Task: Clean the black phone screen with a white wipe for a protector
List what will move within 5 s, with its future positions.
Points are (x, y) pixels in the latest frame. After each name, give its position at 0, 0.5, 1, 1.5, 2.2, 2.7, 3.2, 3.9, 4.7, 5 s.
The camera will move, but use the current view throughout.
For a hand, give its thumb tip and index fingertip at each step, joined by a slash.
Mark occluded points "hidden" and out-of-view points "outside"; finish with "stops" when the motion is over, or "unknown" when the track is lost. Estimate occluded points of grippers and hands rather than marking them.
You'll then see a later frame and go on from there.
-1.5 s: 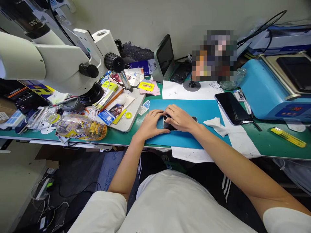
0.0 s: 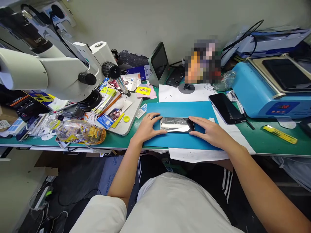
clear glass screen protector: (177, 123) (175, 121) (174, 111) stops
white wipe: (212, 120) (212, 120) (212, 120) (205, 123) (180, 127) (166, 124) (180, 125) (175, 124) (183, 130) (182, 123)
left hand: (166, 132)/(164, 117) (166, 128)/(164, 118) (167, 128)/(161, 111) (167, 130)/(162, 114) (167, 130)/(162, 114) (161, 122)/(161, 114) stops
right hand: (190, 131)/(186, 117) (192, 127)/(187, 118) (196, 108)/(194, 103) (206, 124)/(203, 125) (177, 138)/(183, 121) (154, 141)/(159, 120) (178, 140)/(182, 120) (172, 137)/(174, 121) (181, 144)/(185, 125) (178, 136)/(183, 119)

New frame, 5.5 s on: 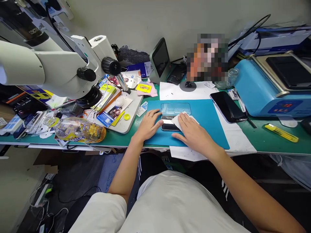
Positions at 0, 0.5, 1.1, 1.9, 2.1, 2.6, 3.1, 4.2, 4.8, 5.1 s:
white wipe: (182, 121) (175, 121) (174, 122) (165, 123) (165, 129) (164, 130) (164, 128) (167, 120) (189, 125) (182, 120)
right hand: (172, 135)/(178, 116) (168, 134)/(174, 117) (167, 140)/(171, 120) (158, 136)/(161, 119) (157, 141)/(162, 125) (157, 141)/(159, 125) (159, 142)/(160, 124) (151, 137)/(159, 117) (182, 139)/(187, 119) (173, 137)/(178, 118)

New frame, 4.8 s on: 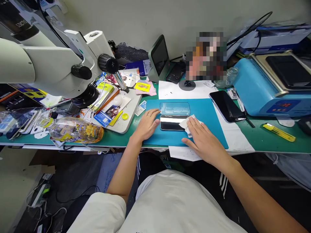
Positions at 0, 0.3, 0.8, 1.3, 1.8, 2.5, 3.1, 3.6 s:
clear glass screen protector: (175, 109) (175, 109) (175, 109) (175, 109) (175, 109) (177, 107) (179, 111) (180, 123)
white wipe: (189, 125) (181, 119) (165, 124) (187, 127) (214, 120) hidden hidden hidden
left hand: (160, 119)/(163, 111) (160, 119)/(163, 112) (159, 119)/(162, 112) (160, 119)/(163, 112) (159, 119)/(163, 111) (172, 100)/(170, 100) (172, 104)/(169, 108) (174, 111)/(172, 112)
right hand: (182, 139)/(186, 119) (172, 137)/(177, 117) (156, 144)/(159, 121) (184, 138)/(184, 121) (217, 122)/(208, 114) (182, 101)/(187, 104) (186, 103)/(185, 107) (194, 114)/(186, 112)

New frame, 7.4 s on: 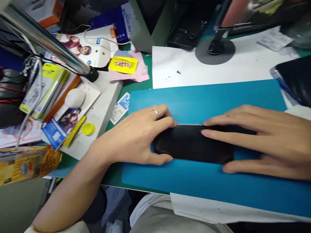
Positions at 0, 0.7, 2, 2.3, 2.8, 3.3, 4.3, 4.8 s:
white wipe: (300, 113) (300, 113) (300, 113) (300, 113) (300, 113) (268, 124) (222, 140) (224, 133)
left hand: (170, 156)/(175, 130) (173, 160)/(174, 131) (171, 159)/(176, 130) (172, 160)/(176, 131) (164, 125)/(171, 125) (155, 121)/(167, 118) (167, 163)/(167, 129) (165, 161)/(169, 129)
right hand: (228, 161)/(203, 133) (228, 170)/(203, 134) (227, 167)/(202, 135) (229, 171)/(202, 136) (259, 120)/(252, 96) unknown

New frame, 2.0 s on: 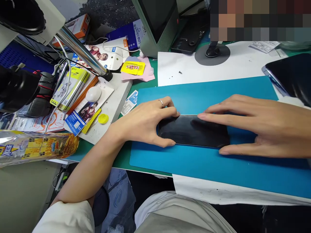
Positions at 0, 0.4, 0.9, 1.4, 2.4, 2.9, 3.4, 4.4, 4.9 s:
white wipe: (292, 102) (292, 102) (292, 102) (263, 114) (221, 132) (224, 126) (221, 124) (221, 126) (222, 127)
left hand: (173, 143)/(178, 120) (175, 143)/(178, 120) (168, 112)/(174, 115) (160, 109)/(171, 109) (170, 145)/(171, 118) (169, 144)/(172, 118) stops
right hand: (221, 147)/(200, 121) (223, 149)/(200, 122) (243, 104)/(238, 87) unknown

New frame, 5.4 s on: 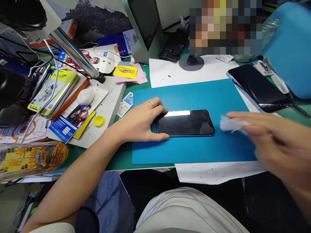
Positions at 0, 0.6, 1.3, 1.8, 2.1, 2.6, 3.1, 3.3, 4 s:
white wipe: (200, 122) (195, 125) (216, 131) (183, 123) (172, 122) (177, 110) (202, 108) (212, 114) (174, 104)
left hand: (169, 137)/(170, 115) (168, 136)/(168, 115) (169, 136)/(168, 115) (169, 137)/(167, 115) (169, 136)/(167, 112) (168, 136)/(172, 101) (168, 136)/(172, 105) (169, 137)/(168, 113) (171, 137)/(167, 115)

